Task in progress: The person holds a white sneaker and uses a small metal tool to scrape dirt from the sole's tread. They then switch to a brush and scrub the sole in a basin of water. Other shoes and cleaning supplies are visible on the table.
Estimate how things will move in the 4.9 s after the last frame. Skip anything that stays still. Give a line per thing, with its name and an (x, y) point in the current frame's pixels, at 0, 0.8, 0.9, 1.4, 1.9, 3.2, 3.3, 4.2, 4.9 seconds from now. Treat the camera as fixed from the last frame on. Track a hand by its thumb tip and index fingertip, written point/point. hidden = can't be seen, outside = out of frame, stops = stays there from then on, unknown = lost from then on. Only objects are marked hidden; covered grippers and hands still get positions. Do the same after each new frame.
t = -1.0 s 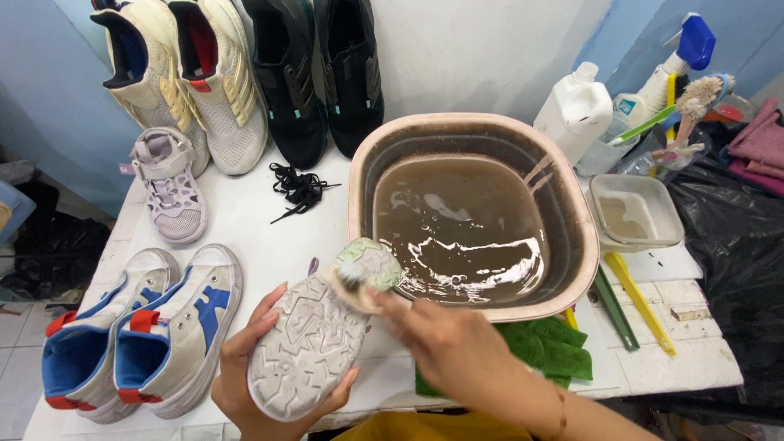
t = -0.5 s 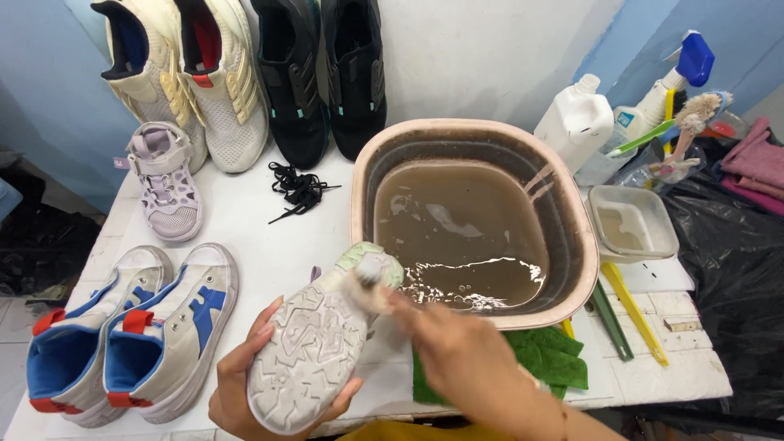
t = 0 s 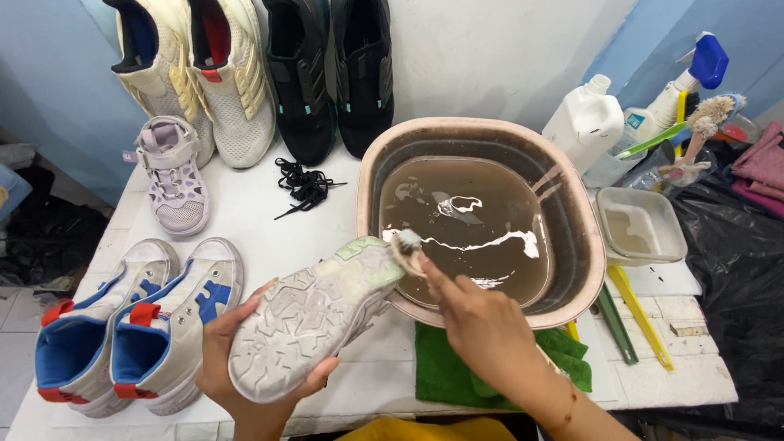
small white sneaker with green heel tread: (314, 316) (322, 313) (318, 315) (337, 328) (333, 335) (329, 341) (326, 333) (319, 324) (316, 321)
pink scrub brush: (412, 256) (411, 253) (398, 258) (404, 240) (376, 252) (390, 266) (382, 289) (383, 292) (353, 255)
left hand: (344, 358)/(256, 305) (356, 353)/(270, 300) (357, 358)/(271, 306) (361, 387)/(295, 330) (343, 394)/(294, 349) (359, 388)/(283, 343) (357, 388)/(281, 339) (349, 379)/(270, 320) (347, 368)/(267, 294)
right hand: (436, 308)/(415, 265) (436, 301)/(416, 261) (432, 306)/(413, 265) (430, 289)/(405, 251) (420, 288)/(382, 256) (434, 296)/(408, 259) (427, 315)/(400, 278) (429, 322)/(400, 283) (397, 299)/(356, 263)

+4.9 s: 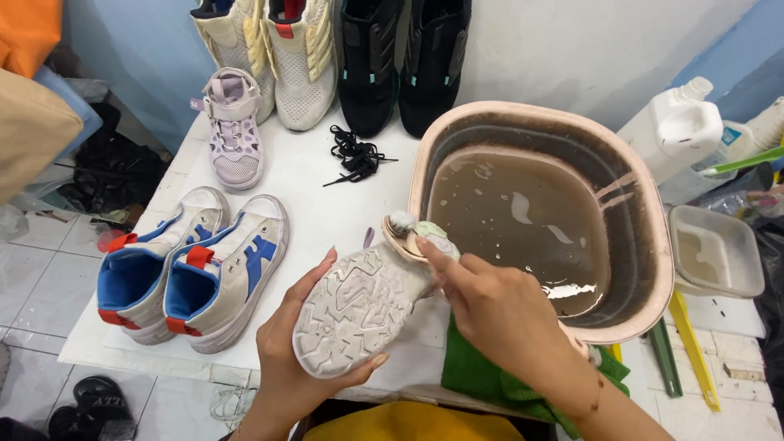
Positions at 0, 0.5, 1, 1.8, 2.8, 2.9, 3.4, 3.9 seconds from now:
small white sneaker with green heel tread: (365, 300) (376, 287) (371, 289) (366, 293) (353, 293) (365, 285) (358, 296) (373, 280)
pink scrub brush: (409, 240) (358, 298) (321, 346) (313, 358) (397, 251) (362, 316) (388, 281) (330, 341)
left hand: (388, 351)/(323, 265) (385, 351)/(325, 267) (381, 343)/(327, 265) (380, 345)/(330, 280) (373, 341)/(317, 250) (375, 338)/(325, 250) (382, 341)/(334, 244) (395, 340)/(351, 239)
right hand: (446, 293)/(411, 249) (411, 327)/(377, 291) (416, 341)/(352, 307) (412, 339)/(342, 302) (444, 301)/(398, 266) (433, 328)/(390, 296) (439, 306)/(396, 290) (389, 335)/(359, 312)

